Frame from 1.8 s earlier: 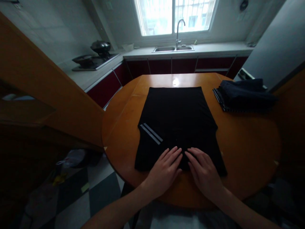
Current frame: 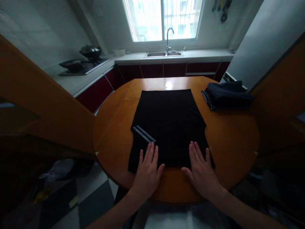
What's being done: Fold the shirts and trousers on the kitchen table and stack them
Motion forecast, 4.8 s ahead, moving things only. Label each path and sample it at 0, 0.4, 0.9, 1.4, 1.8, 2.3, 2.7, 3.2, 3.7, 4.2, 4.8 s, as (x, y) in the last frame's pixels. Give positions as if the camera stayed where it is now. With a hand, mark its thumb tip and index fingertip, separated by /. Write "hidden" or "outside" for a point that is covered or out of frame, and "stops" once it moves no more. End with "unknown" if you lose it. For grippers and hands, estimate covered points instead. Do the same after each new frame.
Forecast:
black T-shirt with gray stripes: (169, 128) (169, 128) (170, 127) (169, 128) (169, 127) (169, 127) (169, 127) (169, 126) (168, 122) (168, 118) (168, 119)
left hand: (163, 163)/(160, 146) (171, 162)/(175, 148) (150, 154)/(152, 146) (154, 155)/(157, 146) (171, 169)/(173, 150) (163, 168)/(166, 150) (159, 165)/(166, 154) (153, 163)/(168, 155) (153, 152)/(167, 146) (153, 138)/(162, 133) (137, 138)/(141, 136)
right hand: (182, 164)/(189, 144) (174, 162)/(171, 147) (185, 154)/(181, 147) (186, 152)/(182, 147) (173, 168)/(170, 150) (182, 163)/(175, 151) (183, 162)/(176, 152) (182, 162)/(176, 155) (181, 150)/(178, 152) (177, 137)/(177, 138) (198, 138)/(196, 137)

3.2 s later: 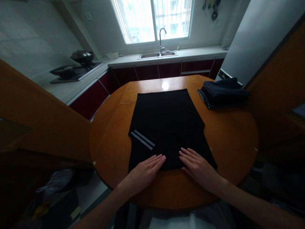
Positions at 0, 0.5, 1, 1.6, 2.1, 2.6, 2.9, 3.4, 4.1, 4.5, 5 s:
black T-shirt with gray stripes: (167, 130) (166, 125) (166, 121) (166, 122) (166, 122) (166, 117) (166, 115) (165, 113) stops
left hand: (153, 169)/(168, 160) (153, 158)/(166, 150) (152, 143)/(161, 137) (136, 144)/(139, 142) (137, 142)/(137, 144) (136, 130)/(136, 131) (140, 120)/(139, 122) (140, 112)/(140, 113) (145, 108)/(145, 105) (167, 120)/(168, 112) (155, 118)/(151, 111)
right hand: (184, 165)/(177, 159) (181, 153)/(179, 155) (177, 140)/(176, 141) (197, 139)/(195, 139) (196, 135)/(197, 138) (195, 122)/(195, 125) (189, 114)/(190, 117) (186, 107)/(185, 109) (183, 104)/(183, 104) (167, 118)/(164, 111) (176, 115)/(178, 107)

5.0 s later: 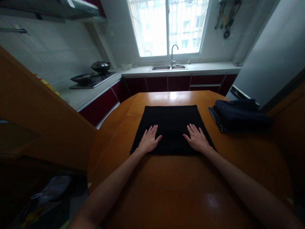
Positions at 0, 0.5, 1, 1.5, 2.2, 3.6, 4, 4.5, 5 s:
black T-shirt with gray stripes: (172, 130) (172, 130) (172, 130) (172, 132) (173, 149) (173, 148) stops
left hand: (161, 136)/(158, 127) (145, 134)/(144, 127) (150, 153)/(153, 141) (134, 156)/(144, 150) (142, 140)/(141, 141) (147, 139)/(147, 133) (175, 160)/(175, 145) (173, 158)/(173, 144) (170, 161)/(167, 145)
right hand: (184, 134)/(187, 126) (204, 130)/(203, 126) (189, 154)/(187, 140) (209, 156)/(198, 150) (205, 140)/(205, 142) (200, 135)/(199, 132) (177, 156)/(177, 142) (202, 154)/(204, 142) (203, 154)/(205, 143)

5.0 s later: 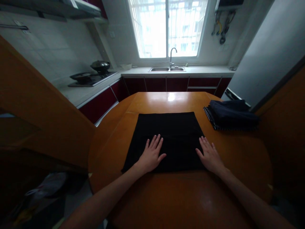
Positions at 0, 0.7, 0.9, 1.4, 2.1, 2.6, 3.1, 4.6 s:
black T-shirt with gray stripes: (167, 142) (167, 142) (170, 142) (171, 151) stops
left hand: (166, 154)/(164, 140) (130, 174)/(135, 161) (126, 173)/(134, 167) (122, 182)/(128, 175) (169, 157)/(170, 143) (146, 140)/(143, 139) (144, 139)/(141, 141) (146, 136)/(146, 128)
right hand: (198, 148)/(200, 139) (208, 161)/(205, 149) (214, 170)/(211, 163) (221, 184)/(220, 184) (180, 153)/(180, 141) (199, 140)/(198, 140) (199, 139)/(200, 143) (196, 139)/(193, 134)

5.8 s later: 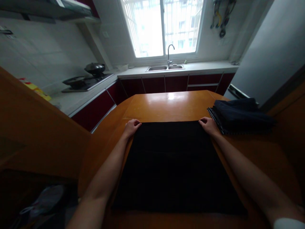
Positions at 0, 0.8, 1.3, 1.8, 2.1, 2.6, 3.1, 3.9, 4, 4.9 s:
black T-shirt with gray stripes: (174, 164) (174, 165) (174, 164) (174, 165) (174, 165) (173, 165) (175, 170) (176, 180) stops
left hand: (141, 124)/(140, 124) (141, 124)/(141, 123) (141, 124)/(141, 123) (141, 124)/(140, 123) (140, 123)/(140, 123) (137, 132)/(137, 132) (129, 150)/(130, 149) (117, 164)/(119, 163) (119, 158)/(120, 156) (109, 193)/(114, 190)
right hand: (199, 121)/(199, 121) (200, 121)/(199, 121) (200, 120)/(200, 121) (200, 120)/(199, 121) (200, 120)/(200, 121) (205, 130)/(205, 131) (217, 149)/(216, 148) (233, 164)/(228, 160) (232, 157)/(227, 153) (245, 192)/(237, 189)

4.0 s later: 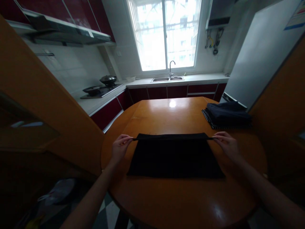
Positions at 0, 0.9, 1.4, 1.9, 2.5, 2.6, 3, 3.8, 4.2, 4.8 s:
left hand: (133, 138)/(134, 138) (127, 160)/(129, 160) (125, 170)/(128, 170) (126, 174)/(129, 173) (173, 149)/(173, 141) (177, 155)/(177, 144) (176, 164)/(176, 148) (158, 176)/(162, 174) (156, 174)/(156, 176) (171, 149)/(173, 143)
right hand: (214, 138)/(212, 138) (223, 162)/(218, 160) (228, 173)/(221, 171) (228, 176)/(221, 174) (183, 143)/(181, 135) (178, 146)/(176, 137) (176, 155)/(173, 144) (184, 177)/(183, 175) (186, 174)/(188, 178) (175, 151)/(172, 143)

